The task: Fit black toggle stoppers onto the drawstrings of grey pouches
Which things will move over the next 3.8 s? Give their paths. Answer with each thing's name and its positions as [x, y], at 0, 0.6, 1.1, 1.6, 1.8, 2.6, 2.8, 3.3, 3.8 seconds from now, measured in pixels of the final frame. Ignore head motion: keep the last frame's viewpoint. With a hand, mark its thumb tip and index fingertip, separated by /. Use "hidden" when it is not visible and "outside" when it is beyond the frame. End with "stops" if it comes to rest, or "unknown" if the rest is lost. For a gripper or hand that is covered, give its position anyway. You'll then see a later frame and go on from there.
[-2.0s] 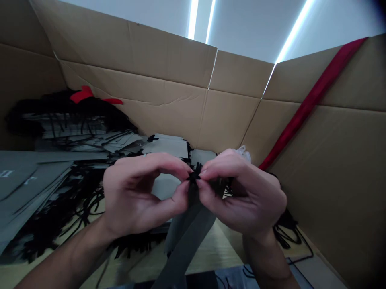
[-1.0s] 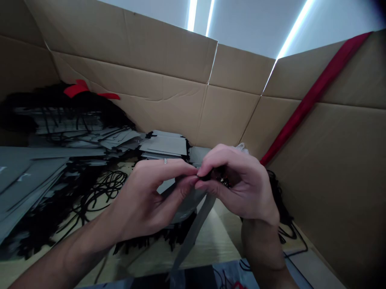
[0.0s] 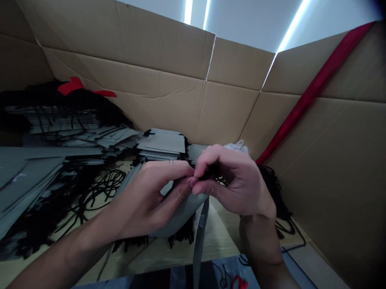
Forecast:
grey pouch with black drawstring: [180, 215] [181, 216] [163, 246] [164, 246] [156, 247] [185, 246] [187, 241] [181, 240] [183, 240]
flat grey INTEX pouch: [201, 237] [201, 237] [194, 237] [206, 237] [226, 238] [217, 215] [218, 214] [214, 225] [219, 213]
left hand: [196, 179]/[188, 197] [197, 190]/[193, 209] [192, 174]/[187, 199] [200, 179]/[195, 201] [201, 186]/[187, 209] [199, 179]/[193, 205] [197, 177]/[192, 204] [201, 194]/[183, 215] [199, 176]/[195, 199]
right hand: [182, 199]/[195, 182] [184, 199]/[195, 185] [191, 187]/[189, 164] [200, 183]/[196, 173] [197, 188]/[199, 181] [197, 191]/[197, 173] [199, 190]/[199, 170] [206, 181]/[206, 179] [189, 188]/[191, 176]

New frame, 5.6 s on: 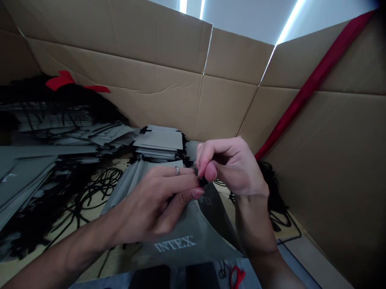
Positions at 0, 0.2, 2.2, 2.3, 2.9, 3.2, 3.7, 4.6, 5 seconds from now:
grey pouch with black drawstring: [184, 233] [194, 234] [178, 208] [183, 228] [167, 208] [168, 206] [168, 187] [204, 123] [193, 116]
flat grey INTEX pouch: [214, 210] [221, 201] [230, 233] [231, 241] [232, 207] [232, 207] [225, 214] [221, 188] [219, 181]
left hand: [198, 187]/[188, 209] [196, 174]/[189, 192] [183, 149]/[191, 147] [199, 183]/[202, 162] [189, 160]/[184, 177] [186, 160]/[180, 179] [128, 105]/[137, 125] [184, 139]/[186, 136] [177, 133]/[172, 131]
right hand: [201, 180]/[203, 176] [195, 165]/[196, 163] [200, 167]/[198, 178] [190, 183]/[196, 191] [191, 163]/[191, 163] [191, 163]/[193, 164] [181, 176]/[184, 149] [231, 114]/[230, 113] [221, 121]/[224, 112]

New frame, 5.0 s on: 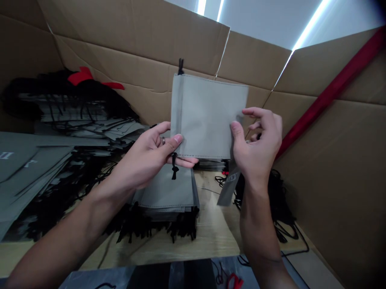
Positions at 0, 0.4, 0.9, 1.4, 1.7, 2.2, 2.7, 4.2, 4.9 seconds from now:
grey pouch with black drawstring: [208, 118] [164, 119] [166, 116] [160, 109] [152, 121] [147, 134] [144, 139] [128, 155] [137, 136]
flat grey INTEX pouch: [229, 185] [190, 194] [178, 206] [191, 207] [194, 206] [188, 206] [195, 209] [198, 217] [191, 210]
left hand: [192, 133]/[185, 132] [179, 123]/[172, 127] [199, 136]/[190, 141] [203, 149]/[190, 143] [213, 151]/[191, 172] [211, 152]/[191, 176] [207, 155]/[194, 184] [193, 150]/[183, 179] [186, 142]/[175, 178]
right hand: [236, 124]/[240, 115] [173, 167]/[180, 156] [197, 148]/[192, 154] [194, 151]/[190, 155] [197, 149]/[192, 156] [192, 153]/[203, 169] [198, 156]/[196, 173] [190, 163]/[199, 162] [186, 163]/[188, 175]

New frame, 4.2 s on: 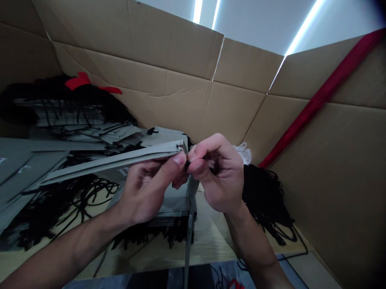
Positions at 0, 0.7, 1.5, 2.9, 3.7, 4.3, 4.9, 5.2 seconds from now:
grey pouch with black drawstring: [121, 161] [131, 141] [207, 188] [175, 216] [177, 211] [180, 214] [168, 236] [178, 211]
flat grey INTEX pouch: [191, 221] [184, 214] [232, 200] [213, 226] [198, 226] [195, 227] [200, 240] [195, 221]
left hand: [187, 154]/[177, 183] [180, 146]/[170, 182] [181, 246]/[174, 249] [208, 168]/[194, 180] [192, 170]/[201, 171] [182, 188]/[194, 185] [191, 180]/[186, 182] [180, 180]/[190, 183]
right hand: [182, 167]/[193, 166] [179, 167]/[181, 179] [209, 165]/[208, 155] [197, 168]/[194, 169] [203, 171]/[203, 171] [202, 177]/[199, 178] [193, 184]/[198, 178] [200, 173]/[197, 170]

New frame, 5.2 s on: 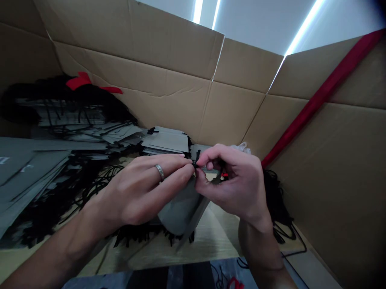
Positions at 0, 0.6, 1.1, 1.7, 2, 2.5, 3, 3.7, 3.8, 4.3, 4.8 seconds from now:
grey pouch with black drawstring: [180, 209] [169, 240] [177, 220] [177, 205] [180, 203] [181, 198] [182, 197] [183, 203] [183, 204] [180, 209] [172, 219]
flat grey INTEX pouch: [196, 218] [204, 240] [200, 233] [196, 220] [196, 229] [210, 228] [211, 228] [205, 236] [205, 237] [209, 238] [197, 234]
left hand: [182, 179]/[191, 181] [189, 175]/[186, 177] [191, 182]/[194, 176] [201, 170]/[203, 167] [198, 176]/[202, 173] [198, 175]/[200, 173] [193, 175]/[199, 173] [199, 180]/[200, 186] [196, 182]/[195, 189] [192, 182]/[191, 190] [195, 182]/[193, 194]
right hand: [200, 172]/[198, 169] [199, 178]/[202, 175] [200, 177]/[201, 177] [203, 164]/[204, 169] [201, 185]/[203, 156] [201, 179]/[205, 167] [202, 176]/[209, 170] [195, 191]/[199, 182] [196, 189]/[201, 184] [181, 196]/[194, 179] [188, 197]/[197, 185]

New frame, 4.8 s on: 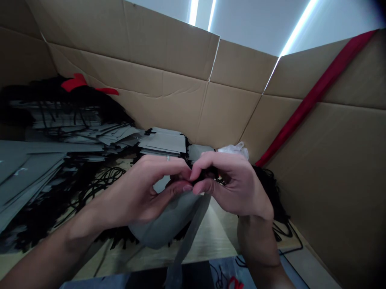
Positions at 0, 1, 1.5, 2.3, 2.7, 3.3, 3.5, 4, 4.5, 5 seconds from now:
grey pouch with black drawstring: [166, 218] [161, 224] [169, 231] [164, 235] [167, 236] [170, 227] [169, 227] [168, 233] [173, 244] [170, 240]
flat grey INTEX pouch: [190, 233] [200, 228] [210, 235] [218, 223] [226, 232] [231, 223] [232, 223] [231, 225] [226, 228] [223, 228]
left hand: [190, 181]/[188, 193] [198, 179]/[196, 192] [198, 197]/[186, 216] [196, 171]/[192, 192] [194, 176]/[191, 188] [196, 172]/[190, 191] [195, 174]/[194, 183] [198, 177]/[193, 193] [192, 188]/[182, 203] [199, 184]/[185, 205]
right hand: [182, 197]/[191, 185] [182, 195]/[192, 178] [194, 213]/[200, 196] [195, 169]/[194, 153] [190, 175]/[194, 168] [190, 171]/[201, 163] [191, 170]/[200, 169] [198, 166]/[202, 177] [197, 172]/[199, 183] [187, 180]/[188, 168]

